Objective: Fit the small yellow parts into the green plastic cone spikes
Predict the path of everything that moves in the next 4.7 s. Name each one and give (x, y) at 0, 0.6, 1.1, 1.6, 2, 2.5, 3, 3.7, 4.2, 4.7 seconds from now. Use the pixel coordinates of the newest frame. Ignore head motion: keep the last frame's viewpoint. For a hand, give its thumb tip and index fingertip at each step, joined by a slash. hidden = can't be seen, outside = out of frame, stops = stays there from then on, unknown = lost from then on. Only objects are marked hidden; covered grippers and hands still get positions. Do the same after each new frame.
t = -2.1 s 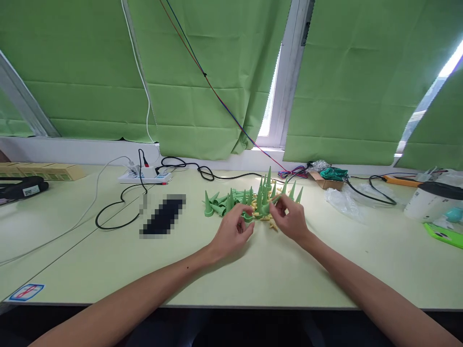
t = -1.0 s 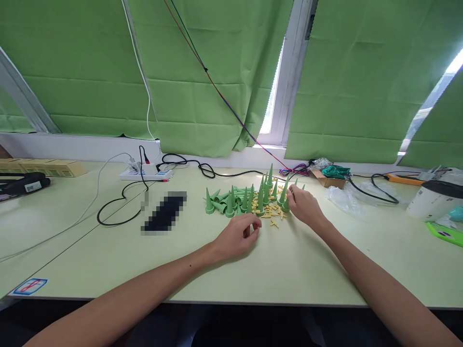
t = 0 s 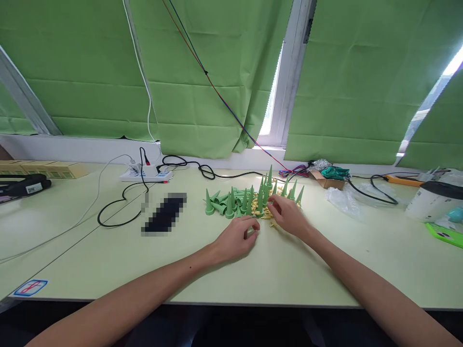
small yellow plastic part: hidden hidden hidden (267, 216) (267, 217) (265, 218) (265, 218) (264, 219) (267, 215) (269, 202)
left hand: (256, 232)/(259, 235) (245, 221)/(247, 219) (247, 222)/(243, 217) (246, 224)/(239, 226) (247, 222)/(237, 225) (247, 219)/(236, 224) (245, 221)/(236, 225) (250, 218)/(241, 225) (253, 225)/(252, 219) (253, 220)/(254, 223)
right hand: (270, 204)/(269, 205) (266, 211)/(266, 216) (267, 214)/(267, 218) (268, 217)/(267, 215) (268, 218)/(268, 216) (268, 218)/(269, 218) (268, 218)/(269, 219) (268, 218)/(270, 221) (271, 215)/(273, 220) (269, 203)/(272, 209)

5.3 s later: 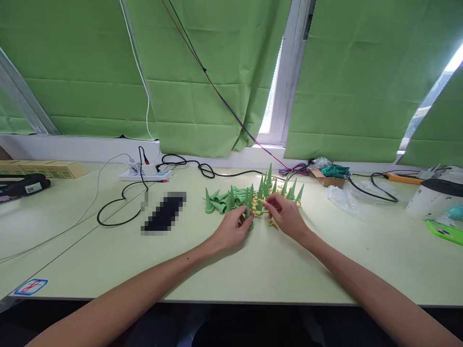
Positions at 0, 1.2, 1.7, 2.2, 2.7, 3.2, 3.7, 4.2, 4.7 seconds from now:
small yellow plastic part: (263, 201) (256, 215) stops
right hand: (264, 202)/(267, 207) (258, 215)/(260, 217) (258, 215)/(260, 218) (257, 216)/(260, 220) (258, 217)/(262, 223) (258, 216)/(264, 226) (256, 217)/(261, 224) (256, 216)/(266, 227) (255, 214)/(264, 226)

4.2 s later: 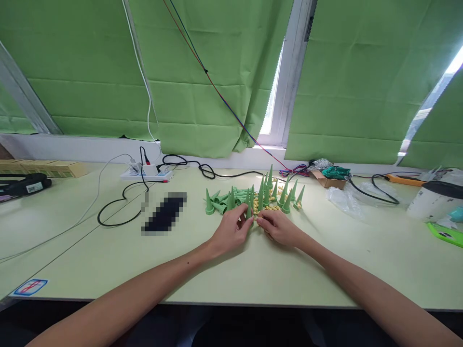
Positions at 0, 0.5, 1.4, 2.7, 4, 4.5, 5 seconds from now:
small yellow plastic part: (256, 217) (257, 216) (260, 210) (260, 212) (258, 216) (259, 215) (262, 207)
left hand: (254, 218)/(252, 220) (254, 221)/(255, 217) (254, 211)/(245, 222) (251, 217)/(246, 209) (258, 220)/(252, 221) (257, 218)/(255, 217) (252, 209)/(248, 217)
right hand: (257, 217)/(267, 228) (256, 215)/(265, 227) (261, 211)/(260, 217) (261, 210)/(261, 219) (260, 214)/(264, 224) (259, 212)/(269, 225) (265, 208)/(263, 215)

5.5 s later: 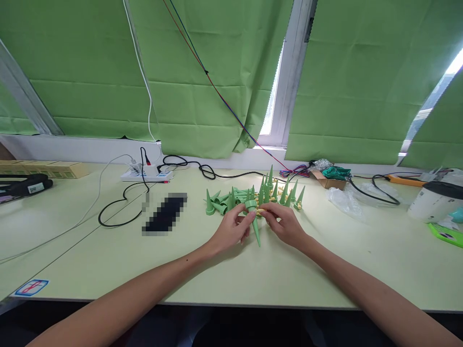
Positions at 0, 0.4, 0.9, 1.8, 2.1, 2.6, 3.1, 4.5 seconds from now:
green plastic cone spike: (255, 220) (252, 216) (251, 215) (251, 211) (251, 210) (250, 213) (251, 216) (251, 218)
left hand: (256, 213)/(245, 220) (260, 221)/(250, 216) (254, 218)/(256, 215) (255, 211)/(248, 221) (258, 216)/(249, 219) (259, 221)/(255, 222) (254, 221)/(257, 219) (261, 222)/(256, 220)
right hand: (263, 211)/(259, 214) (262, 213)/(262, 220) (260, 214)/(263, 224) (261, 213)/(256, 216) (260, 215)/(256, 218) (261, 215)/(266, 226) stops

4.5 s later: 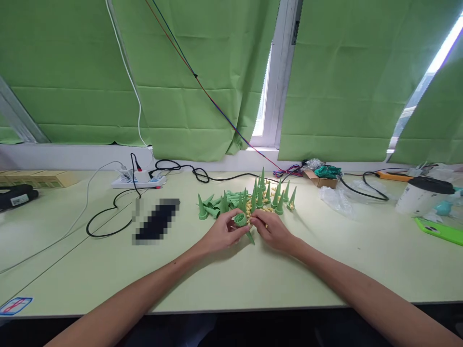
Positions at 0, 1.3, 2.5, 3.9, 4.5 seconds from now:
left hand: (252, 226)/(248, 224) (248, 218)/(247, 223) (250, 227)/(250, 227) (253, 228)/(246, 222) (243, 220)/(239, 215)
right hand: (252, 218)/(257, 228) (253, 216)/(248, 220) (253, 217)/(262, 228) (255, 214)/(262, 226) (253, 215)/(256, 226)

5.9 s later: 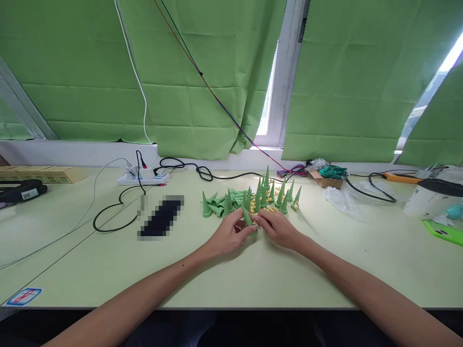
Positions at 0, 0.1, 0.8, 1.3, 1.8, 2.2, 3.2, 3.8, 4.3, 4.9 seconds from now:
left hand: (258, 225)/(255, 224) (257, 226)/(255, 227) (252, 215)/(244, 210) (249, 210)/(247, 227) (252, 216)/(245, 227) (257, 224)/(245, 223) (246, 218)/(244, 213) (255, 216)/(249, 224) (255, 218)/(253, 222) (258, 221)/(254, 223)
right hand: (255, 217)/(265, 228) (255, 216)/(266, 228) (259, 213)/(258, 221) (262, 210)/(257, 215) (262, 211)/(259, 217) (261, 211)/(264, 221) (258, 214)/(258, 223) (258, 215)/(251, 218) (257, 216)/(251, 218) (258, 217)/(259, 225)

